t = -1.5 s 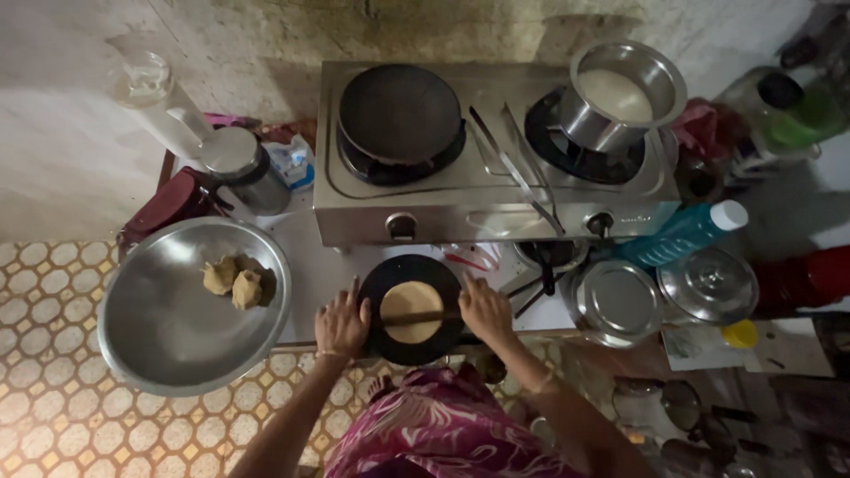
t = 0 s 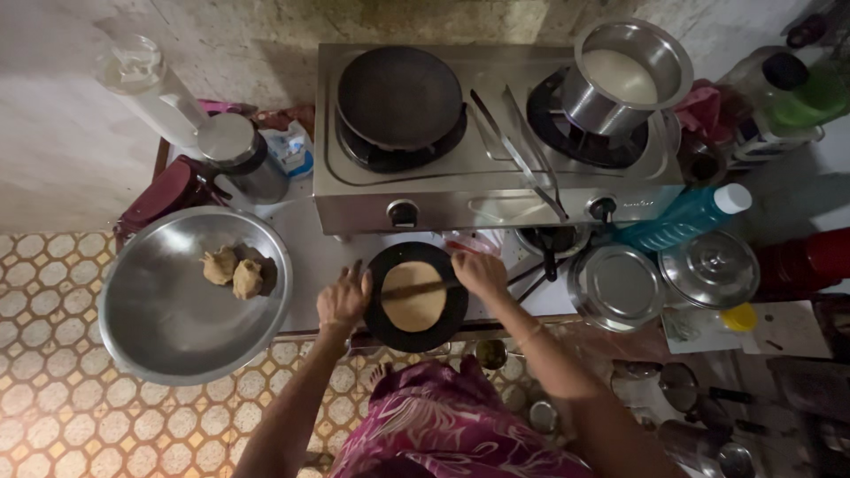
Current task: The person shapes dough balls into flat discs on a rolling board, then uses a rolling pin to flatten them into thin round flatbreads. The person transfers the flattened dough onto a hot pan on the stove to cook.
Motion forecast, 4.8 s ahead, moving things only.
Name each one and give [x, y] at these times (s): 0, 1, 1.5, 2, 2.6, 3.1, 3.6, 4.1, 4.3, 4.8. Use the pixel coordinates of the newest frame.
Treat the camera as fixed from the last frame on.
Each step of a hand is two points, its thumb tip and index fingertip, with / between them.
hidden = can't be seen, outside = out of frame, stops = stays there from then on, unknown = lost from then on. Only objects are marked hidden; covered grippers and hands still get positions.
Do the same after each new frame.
wooden rolling pin: [414, 289] [424, 313] [422, 322] [431, 336] [410, 317] [394, 268] [399, 283] [411, 312] [406, 285] [413, 304]
left hand: [367, 272]/[357, 260] [391, 317]/[371, 284] [422, 297]/[407, 260] [407, 286]/[402, 275] [364, 312]/[346, 291] [345, 241]/[340, 251] [344, 268]/[335, 253] [357, 308]/[344, 289] [355, 270]/[347, 273] [369, 299]/[354, 281]
right hand: [461, 254]/[471, 277] [476, 289]/[479, 279] [485, 313]/[495, 325] [481, 317]/[494, 334] [460, 298]/[464, 284] [437, 236]/[442, 231] [435, 247]/[446, 233] [452, 286]/[465, 269] [446, 243]/[455, 252] [456, 271]/[467, 253]

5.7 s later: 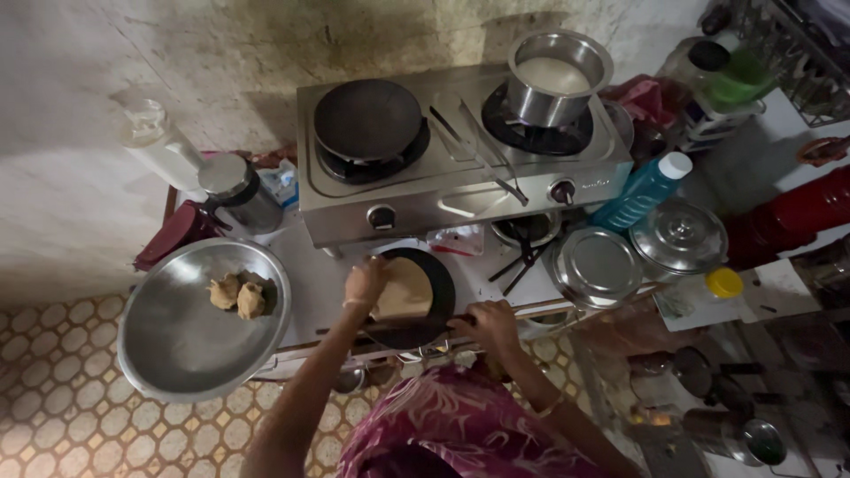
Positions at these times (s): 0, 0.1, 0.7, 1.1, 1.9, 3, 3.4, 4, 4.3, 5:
wooden rolling pin: [404, 323] [404, 330] [409, 305] [401, 303] [397, 299] [407, 305] [421, 321] [407, 327] [416, 346] [395, 296]
left hand: [388, 270]/[385, 259] [391, 278]/[388, 272] [360, 308]/[349, 311] [347, 308]/[338, 293] [349, 304]/[336, 294] [373, 313]/[351, 286] [389, 324]/[365, 292] [395, 278]/[395, 273] [379, 289]/[375, 290] [343, 298]/[336, 286]
right hand: [449, 324]/[471, 319] [450, 327]/[471, 322] [441, 301]/[459, 287] [442, 270]/[451, 274] [431, 264]/[437, 255] [446, 281]/[454, 261] [458, 324]/[470, 312] [457, 328]/[469, 321] [463, 338]/[467, 324] [431, 259]/[435, 249]

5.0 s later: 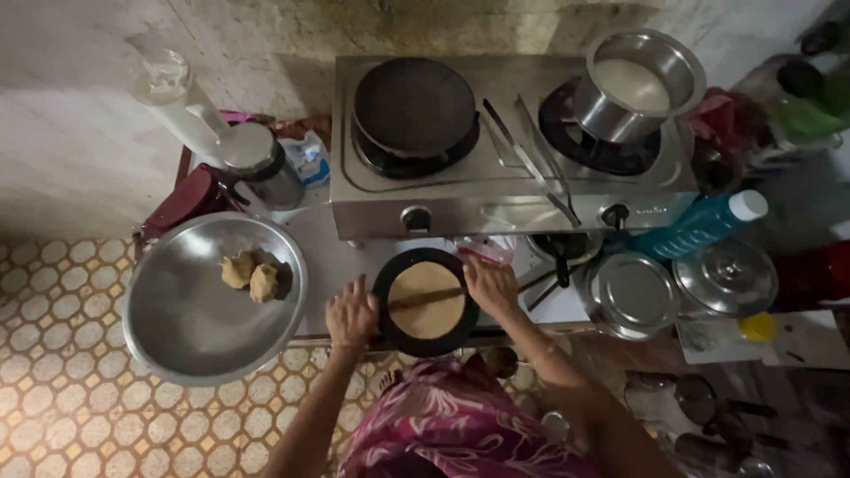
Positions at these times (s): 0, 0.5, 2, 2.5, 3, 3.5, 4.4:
wooden rolling pin: [422, 299] [416, 273] [440, 317] [434, 324] [436, 335] [445, 316] [428, 295]
left hand: [369, 294]/[362, 279] [357, 257]/[352, 258] [407, 329]/[387, 295] [422, 300]/[409, 275] [424, 287]/[424, 279] [392, 311]/[374, 301] [394, 296]/[370, 270]
right hand: [466, 265]/[470, 254] [456, 235]/[465, 235] [491, 296]/[500, 274] [484, 345]/[495, 341] [482, 349]/[491, 335] [481, 326]/[496, 309] [461, 257]/[460, 247]

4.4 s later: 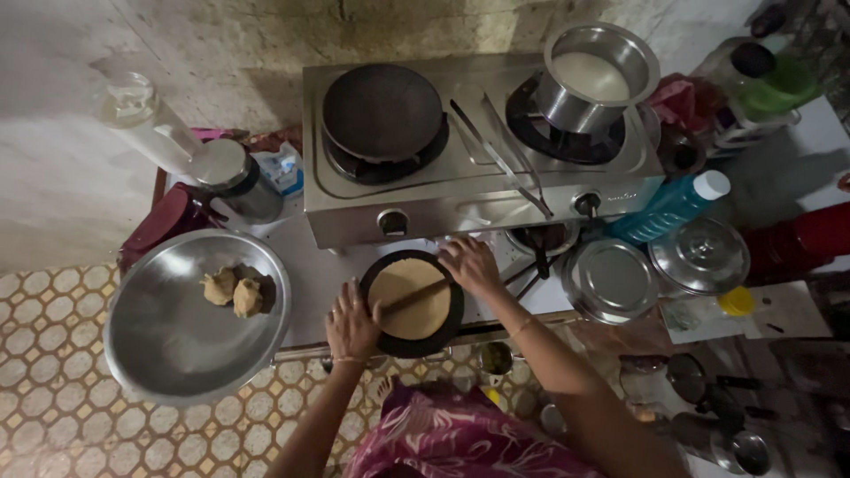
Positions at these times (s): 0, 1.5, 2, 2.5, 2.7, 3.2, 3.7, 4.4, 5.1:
wooden rolling pin: [412, 297] [428, 361] [420, 320] [405, 288] [409, 299] [426, 324] [417, 339] [423, 372] [417, 300]
flat round dough disc: [409, 299] [431, 297] [415, 304] [415, 304] [415, 304] [415, 304] [420, 306] [430, 306] [422, 311]
left hand: [378, 301]/[352, 278] [408, 282]/[400, 278] [374, 321]/[356, 302] [356, 273]/[344, 266] [370, 297]/[349, 276] [393, 342]/[372, 308] [405, 316]/[382, 285] [404, 292]/[396, 286] [362, 288]/[356, 279]
right hand: [441, 257]/[440, 247] [476, 359]/[480, 345] [455, 296]/[465, 274] [435, 242]/[450, 248] [439, 257]/[443, 244] [469, 312]/[476, 284] [472, 353]/[483, 338] [468, 365]/[469, 351] [456, 267]/[462, 258]

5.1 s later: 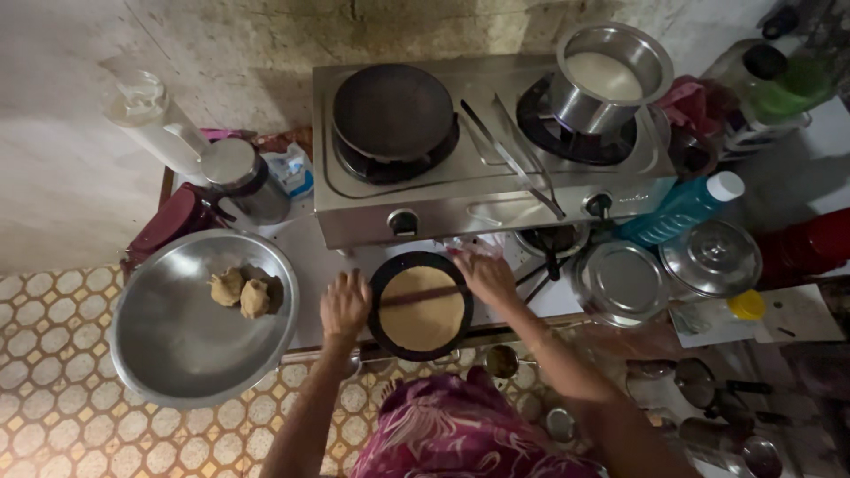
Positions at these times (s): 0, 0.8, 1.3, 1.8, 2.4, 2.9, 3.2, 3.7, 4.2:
wooden rolling pin: [417, 296] [431, 318] [435, 328] [439, 338] [440, 349] [418, 298] [411, 268] [417, 304] [422, 277]
left hand: [363, 283]/[356, 275] [397, 329]/[376, 296] [400, 346]/[382, 306] [410, 278]/[401, 270] [383, 315]/[373, 314] [363, 289]/[355, 275] [359, 254]/[354, 265] [375, 302]/[358, 277] [379, 256]/[363, 240]
right hand: [456, 263]/[462, 255] [478, 304]/[486, 274] [483, 334]/[494, 312] [490, 337]/[489, 329] [484, 338]/[483, 325] [459, 275]/[466, 255] [451, 238]/[461, 241] [461, 287]/[471, 261] [466, 241]/[468, 241]

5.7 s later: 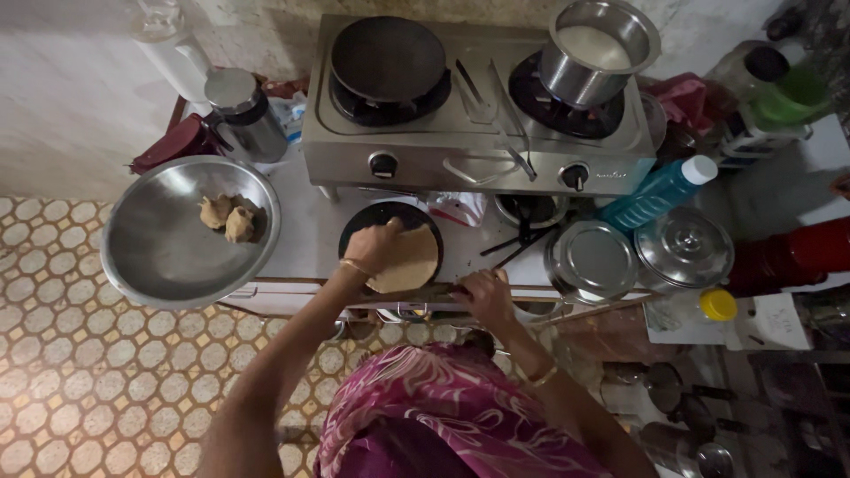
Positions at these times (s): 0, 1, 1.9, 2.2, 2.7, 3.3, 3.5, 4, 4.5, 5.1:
wooden rolling pin: [405, 296] [386, 246] [381, 232] [383, 231] [381, 262] [396, 258] [400, 241] [362, 277] [315, 248] [331, 254]
flat round dough disc: [401, 260] [389, 253] [389, 253] [389, 253] [389, 253] [389, 253] [389, 253] [389, 253] [386, 254] [376, 259]
left hand: [389, 246]/[392, 234] [345, 224]/[341, 207] [331, 213]/[325, 204] [333, 208]/[330, 215] [344, 277]/[320, 242] [355, 242]/[341, 216] [359, 210]/[346, 207] [319, 309]/[313, 290] [298, 274]/[297, 266] [343, 252]/[346, 229]
right hand: [451, 295]/[459, 286] [434, 230]/[445, 220] [426, 199]/[431, 198] [428, 199]/[435, 201] [423, 247]/[432, 225] [448, 238]/[460, 250] [452, 211]/[460, 221] [449, 277]/[465, 253] [410, 238]/[418, 218] [381, 235]/[384, 239]

